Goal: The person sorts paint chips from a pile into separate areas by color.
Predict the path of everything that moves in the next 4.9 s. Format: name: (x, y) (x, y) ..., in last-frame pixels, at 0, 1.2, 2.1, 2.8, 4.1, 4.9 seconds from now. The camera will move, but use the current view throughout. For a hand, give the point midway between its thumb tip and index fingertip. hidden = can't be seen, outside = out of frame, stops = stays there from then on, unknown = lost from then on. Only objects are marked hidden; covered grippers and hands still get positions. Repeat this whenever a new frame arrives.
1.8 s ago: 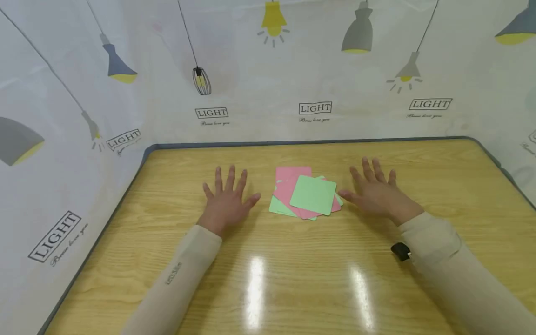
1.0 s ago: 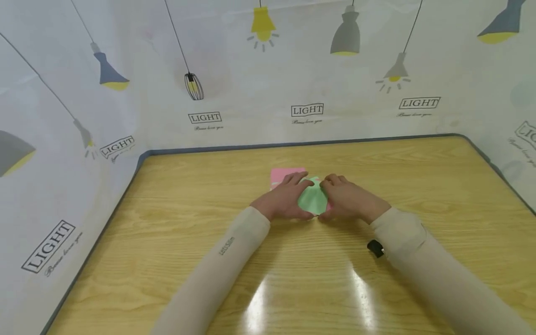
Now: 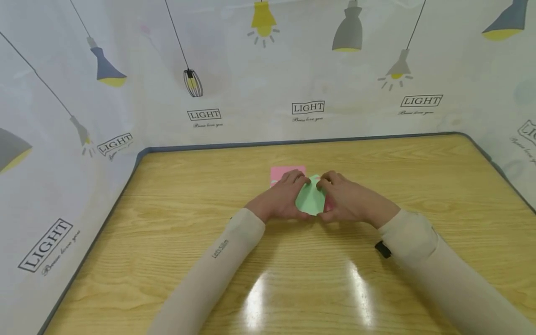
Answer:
green paint chip: (312, 196) (347, 251) (355, 256) (346, 250) stops
left hand: (309, 199) (333, 254) (340, 256) (332, 233) (302, 199) (296, 201)
right hand: (317, 200) (358, 254) (368, 257) (356, 244) (314, 198) (305, 200)

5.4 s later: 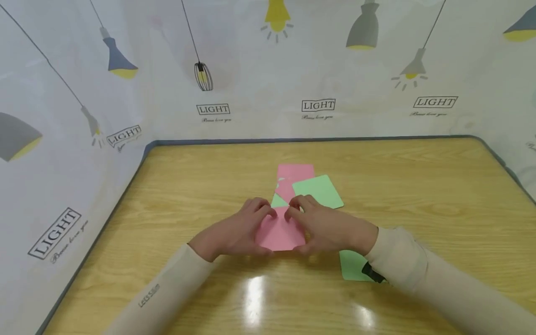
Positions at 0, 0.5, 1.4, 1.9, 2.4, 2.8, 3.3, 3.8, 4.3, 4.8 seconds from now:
pink paint chip: (281, 230) (264, 247) (263, 247) (273, 251) stops
green paint chip: (318, 191) (318, 191) (318, 191) (318, 191) (323, 196) (323, 196) (321, 198) (319, 197) (327, 200) (361, 221)
left hand: (275, 232) (264, 246) (266, 243) (288, 211) (314, 200) (315, 198) (314, 198) (313, 202) (321, 203) (342, 228)
right hand: (290, 231) (273, 245) (272, 246) (299, 214) (324, 198) (323, 198) (321, 199) (319, 197) (326, 202) (362, 225)

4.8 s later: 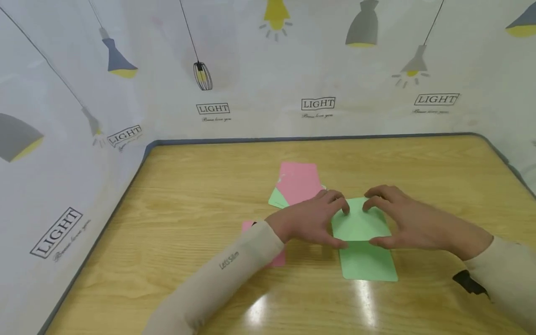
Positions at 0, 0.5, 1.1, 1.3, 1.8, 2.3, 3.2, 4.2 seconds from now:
green paint chip: (360, 221) (368, 251) stops
left hand: (342, 227) (350, 255) (348, 252) (348, 252) (338, 228) (299, 193) (297, 192) (295, 196)
right hand: (361, 224) (367, 253) (364, 254) (365, 253) (357, 241) (321, 196) (306, 186) (302, 194)

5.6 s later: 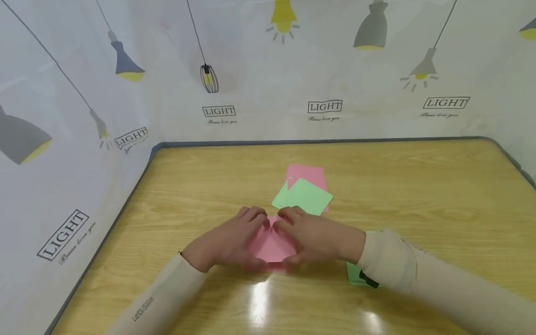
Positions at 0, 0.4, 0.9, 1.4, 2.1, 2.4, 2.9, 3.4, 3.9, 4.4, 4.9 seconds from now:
pink paint chip: (273, 241) (268, 251) (268, 249) (274, 246) (282, 250) stops
green paint chip: (307, 199) (307, 199) (307, 199) (307, 199) (308, 201) (312, 202) (312, 202) (312, 202) (313, 203) (319, 212) (340, 225)
left hand: (270, 243) (267, 251) (267, 248) (268, 245) (304, 200) (316, 194) (317, 195) (316, 194) (315, 197) (317, 214) (334, 228)
right hand: (279, 242) (278, 250) (280, 249) (281, 249) (319, 200) (314, 203) (311, 202) (313, 200) (317, 203) (324, 212) (342, 226)

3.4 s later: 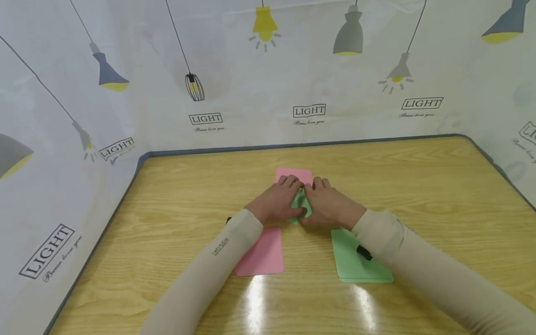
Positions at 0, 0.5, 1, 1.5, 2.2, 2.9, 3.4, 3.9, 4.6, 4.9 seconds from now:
green paint chip: (301, 204) (301, 204) (307, 213) (329, 225) (361, 247) (368, 255) (365, 256) (358, 255) stops
left hand: (304, 196) (304, 199) (306, 215) (322, 228) (345, 250) (350, 254) (345, 249) (322, 220) (297, 199) (294, 200)
right hand: (302, 201) (305, 204) (312, 213) (329, 226) (357, 249) (361, 257) (358, 254) (337, 224) (307, 198) (303, 198)

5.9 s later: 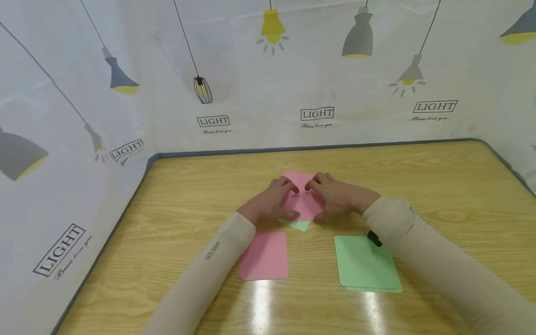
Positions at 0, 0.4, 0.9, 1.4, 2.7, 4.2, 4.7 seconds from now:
pink paint chip: (303, 204) (304, 203) (304, 205) (290, 224) (273, 258) (269, 254) (269, 254)
green paint chip: (301, 225) (301, 225) (301, 225) (301, 225) (301, 225) (298, 204) (299, 203)
left hand: (299, 202) (301, 205) (303, 206) (287, 222) (274, 250) (300, 201) (298, 201)
right hand: (308, 203) (308, 202) (306, 203) (290, 222) (279, 250) (299, 206) (301, 202)

